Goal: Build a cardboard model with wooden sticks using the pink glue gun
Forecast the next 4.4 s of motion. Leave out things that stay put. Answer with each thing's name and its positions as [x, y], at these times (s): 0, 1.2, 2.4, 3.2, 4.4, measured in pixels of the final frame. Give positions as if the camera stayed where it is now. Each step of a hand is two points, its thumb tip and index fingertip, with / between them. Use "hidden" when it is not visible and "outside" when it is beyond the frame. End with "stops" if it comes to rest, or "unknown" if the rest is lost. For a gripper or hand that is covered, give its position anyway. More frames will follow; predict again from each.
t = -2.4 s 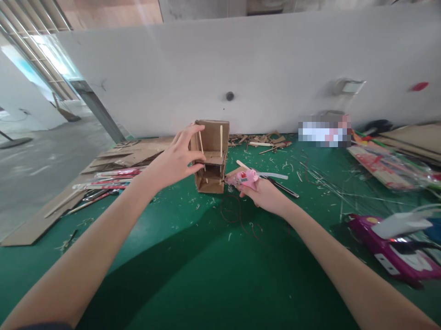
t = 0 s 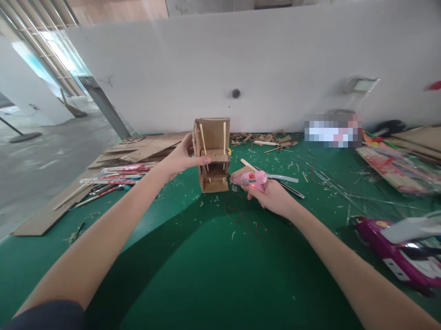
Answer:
pink glue gun: [253, 180] [244, 181] [241, 183] [243, 183] hidden
left hand: [212, 161]/[209, 136] [228, 163]/[201, 144] [225, 163]/[201, 143] [225, 164]/[201, 142] [217, 165]/[204, 140]
right hand: [248, 186]/[246, 192] [241, 187]/[235, 181] [239, 189]/[238, 188] [240, 189]/[234, 183] unknown

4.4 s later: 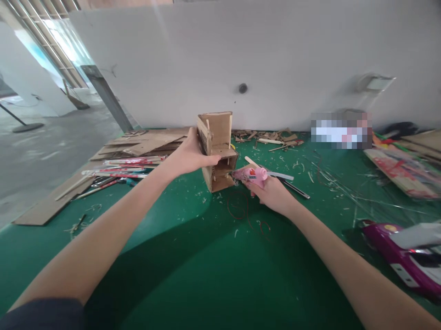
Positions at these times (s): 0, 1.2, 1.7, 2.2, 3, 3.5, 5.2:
left hand: [222, 161]/[210, 135] [215, 161]/[217, 131] [215, 160]/[214, 131] [214, 159]/[215, 131] [211, 155]/[214, 135] [211, 156]/[215, 138] unknown

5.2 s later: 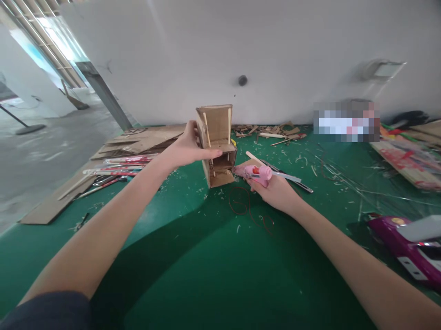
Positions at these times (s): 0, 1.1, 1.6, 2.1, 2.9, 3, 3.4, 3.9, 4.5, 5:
pink glue gun: [256, 172] [250, 175] [250, 176] [248, 178] [257, 169] [255, 169] [253, 170] [253, 170] [258, 167] [251, 173]

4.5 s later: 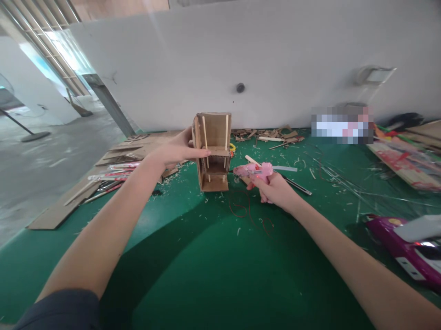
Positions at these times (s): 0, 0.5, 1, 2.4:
pink glue gun: [257, 171] [250, 176] stops
right hand: [248, 178]/[246, 180] [245, 182]/[241, 181] [241, 182]/[241, 185] [243, 182]/[238, 176]

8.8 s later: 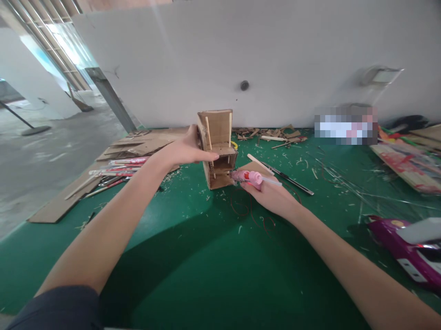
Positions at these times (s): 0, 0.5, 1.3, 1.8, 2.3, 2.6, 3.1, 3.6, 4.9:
pink glue gun: [249, 177] [253, 174] [252, 173] [250, 174] [258, 169] [259, 176] [241, 181] stops
right hand: [244, 182]/[238, 181] [247, 179]/[241, 171] [246, 179]/[240, 172] [244, 179]/[238, 173] [250, 173]/[249, 179] [251, 184]/[250, 184] [233, 186]/[240, 192] [235, 187]/[237, 190] [236, 185]/[236, 187]

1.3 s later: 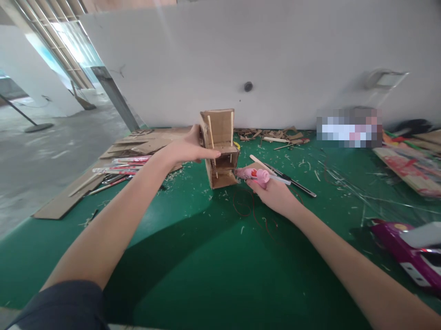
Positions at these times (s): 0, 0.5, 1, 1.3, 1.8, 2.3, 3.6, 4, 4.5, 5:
pink glue gun: [255, 174] [254, 175] [261, 170] [262, 177] [244, 182] stops
left hand: [220, 160]/[219, 126] [223, 158]/[218, 127] [218, 161]/[219, 126] [220, 156]/[215, 127] [225, 156]/[216, 131] [230, 158]/[220, 133] [225, 162]/[221, 131] stops
right hand: [249, 179]/[243, 173] [248, 179]/[241, 173] [253, 173]/[252, 180] [254, 185]/[254, 185] [236, 186]/[243, 193] [239, 187]/[240, 190] [239, 185]/[239, 187] [239, 187]/[240, 190] [241, 188]/[243, 193] [240, 190]/[238, 190]

